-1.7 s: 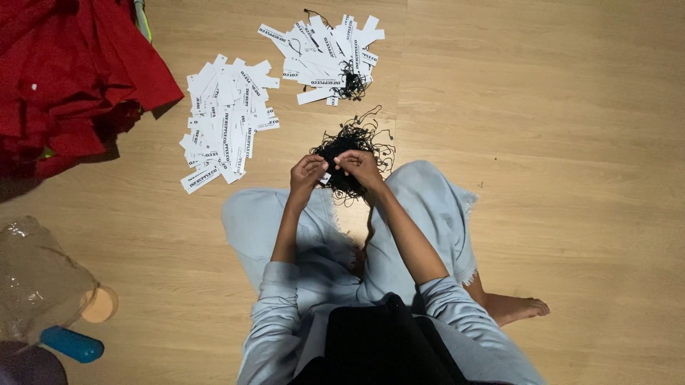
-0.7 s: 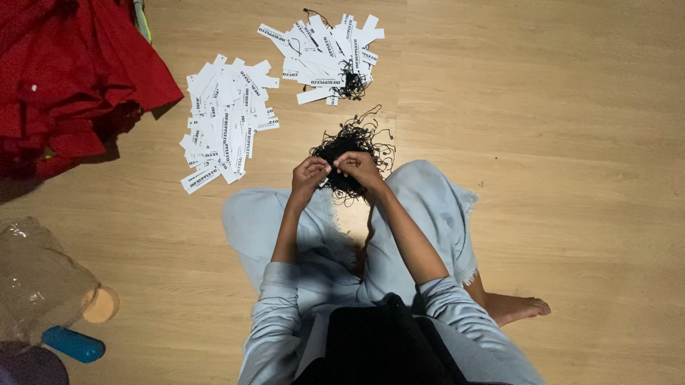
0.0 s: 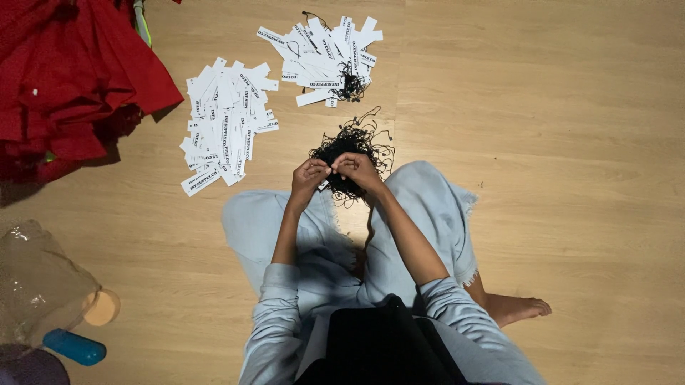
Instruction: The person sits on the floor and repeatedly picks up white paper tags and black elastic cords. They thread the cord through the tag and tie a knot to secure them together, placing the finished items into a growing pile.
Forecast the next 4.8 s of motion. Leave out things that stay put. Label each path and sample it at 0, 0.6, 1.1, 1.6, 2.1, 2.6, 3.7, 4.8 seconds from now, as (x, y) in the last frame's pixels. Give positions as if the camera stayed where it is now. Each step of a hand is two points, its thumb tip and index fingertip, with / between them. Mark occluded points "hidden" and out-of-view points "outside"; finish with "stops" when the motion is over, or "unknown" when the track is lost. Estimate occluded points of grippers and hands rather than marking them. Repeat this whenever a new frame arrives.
white paper tag: (322, 185) (319, 176) (326, 161) (320, 51) hidden hidden hidden hidden
black elastic cord: (332, 169) (336, 169) (341, 139) (325, 32) hidden hidden hidden hidden
black elastic cord: hidden hidden hidden hidden hidden (337, 176) (352, 166) (372, 155)
left hand: (331, 169)/(326, 163) (337, 173)/(332, 171) (335, 170)/(330, 165) (334, 175)/(331, 173) (334, 174)/(331, 172) (338, 176)/(335, 175) (335, 177)/(333, 177) (341, 181)/(339, 177)
right hand: (333, 168)/(330, 163) (335, 166)/(334, 158) (345, 129)/(346, 122) (333, 32)/(336, 29) (344, 112)/(351, 102) (340, 177)/(335, 174) (365, 156)/(364, 154) (402, 131)/(396, 132)

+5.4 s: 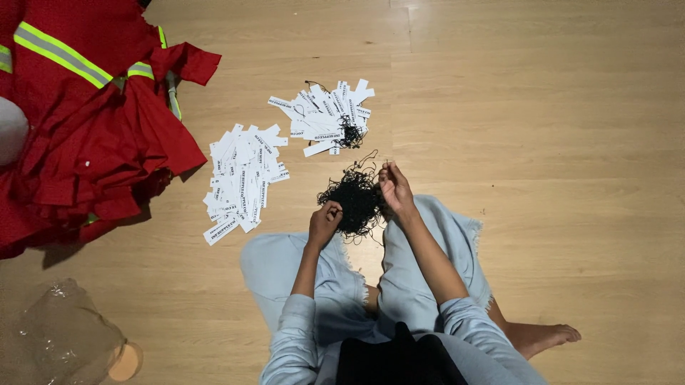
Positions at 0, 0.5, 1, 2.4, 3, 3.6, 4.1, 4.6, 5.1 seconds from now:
black elastic cord: (370, 184) (371, 182) (366, 180) (369, 182) (372, 182) (376, 179) (387, 175) stops
left hand: (341, 214)/(341, 210) (333, 210)/(332, 207) (342, 208)/(341, 192) (336, 207)/(333, 210) (337, 204)/(336, 204) (314, 201)/(316, 205) (329, 201)/(331, 202) (254, 214)/(241, 209) (255, 219)/(235, 213)
right hand: (392, 162)/(387, 162) (395, 162)/(392, 161) (377, 176)/(370, 172) (388, 165)/(386, 159) (393, 163)/(394, 158) (404, 160)/(405, 156) (397, 160)/(398, 152) (395, 161)/(395, 157) (395, 161)/(396, 158)

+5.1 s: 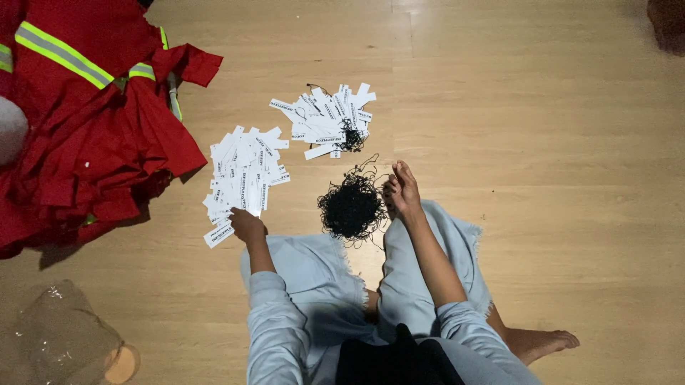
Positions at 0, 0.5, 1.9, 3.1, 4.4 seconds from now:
black elastic cord: (387, 181) (386, 181) (358, 187) (347, 206) (344, 208)
white paper tag: hidden (247, 195) (345, 199) (341, 221) (337, 217)
left hand: (257, 218)/(236, 213) (253, 214)/(235, 210) (342, 215)/(340, 204) stops
right hand: (398, 164)/(398, 160) (397, 164)/(398, 162) (354, 188)/(354, 182) (348, 205)/(344, 202) (345, 209)/(345, 202)

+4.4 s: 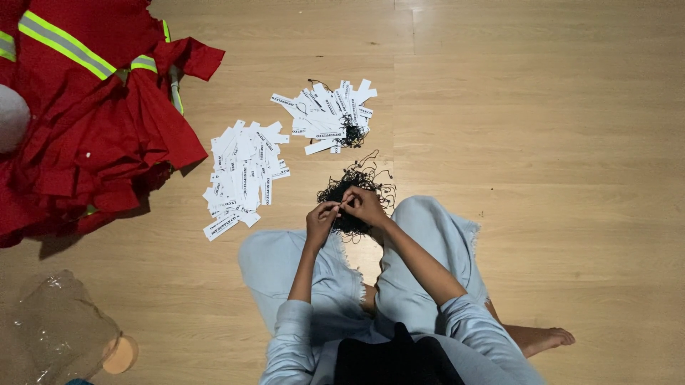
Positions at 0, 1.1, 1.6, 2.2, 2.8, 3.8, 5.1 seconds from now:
black elastic cord: (341, 204) (322, 196) (326, 196) (330, 200) (335, 204) (335, 210) (335, 210)
white paper tag: (335, 213) (299, 205) (303, 208) (319, 210) (322, 219) (308, 213) (310, 213)
left hand: (337, 207)/(338, 202) (288, 204)/(289, 203) (296, 205)/(295, 204) (305, 203)/(305, 203) (325, 208)/(326, 207) (330, 208)/(331, 206) (333, 210)/(334, 209)
right hand: (343, 206)/(343, 198) (352, 194)/(355, 188) (355, 189)/(358, 184) (349, 195)/(346, 189) (343, 201)/(340, 193) (339, 203)/(338, 199) (335, 208)/(334, 201)

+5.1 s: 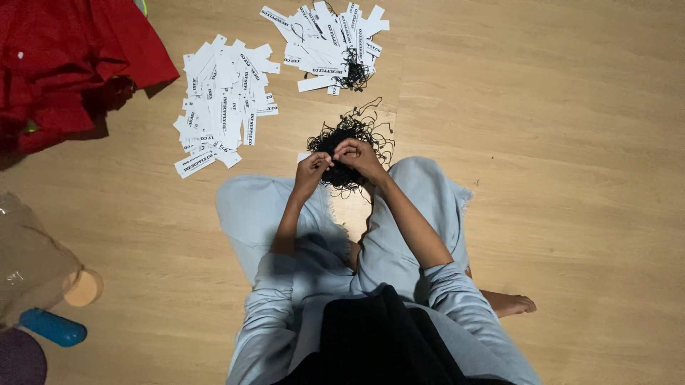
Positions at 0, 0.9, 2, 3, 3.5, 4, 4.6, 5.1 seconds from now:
black elastic cord: (333, 158) (353, 150) hidden hidden hidden hidden hidden hidden
white paper tag: (305, 158) (326, 169) hidden hidden hidden hidden hidden hidden
black elastic cord: hidden hidden hidden (341, 161) (331, 157) (341, 143) (344, 145) (333, 161)
left hand: (330, 157)/(332, 156) (342, 164)/(342, 159) (348, 174)/(346, 172) (338, 159)/(336, 156) (312, 152)/(305, 149) (300, 148)/(295, 144) (319, 152)/(310, 148) (334, 158)/(327, 153)
right hand: (334, 156)/(334, 148) (359, 138)/(361, 135) (355, 97)/(359, 91) (348, 168)/(345, 163) (351, 155)/(349, 151) (373, 132)/(373, 128) (371, 138)/(370, 134) (336, 162)/(329, 156)

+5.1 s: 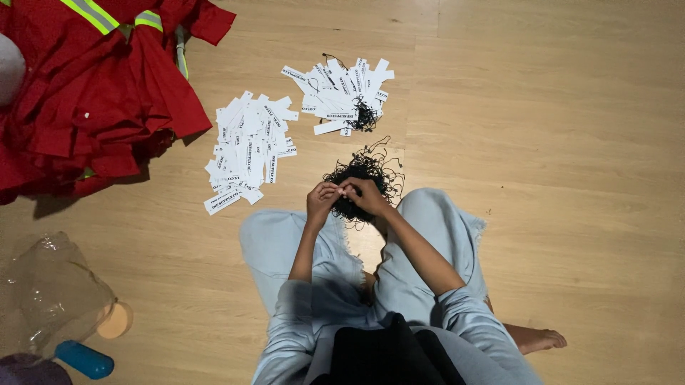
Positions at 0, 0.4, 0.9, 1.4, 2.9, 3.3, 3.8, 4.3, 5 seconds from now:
white paper tag: hidden hidden hidden (258, 166) (341, 199) (341, 204) (342, 204) (343, 203) (335, 199)
left hand: (343, 189)/(336, 184) (334, 186)/(330, 182) (260, 184)/(246, 179) (255, 180)/(250, 179) (343, 191)/(341, 184) (344, 197)/(344, 183) (343, 194)/(343, 183) (340, 190)/(343, 183) (325, 191)/(327, 185)

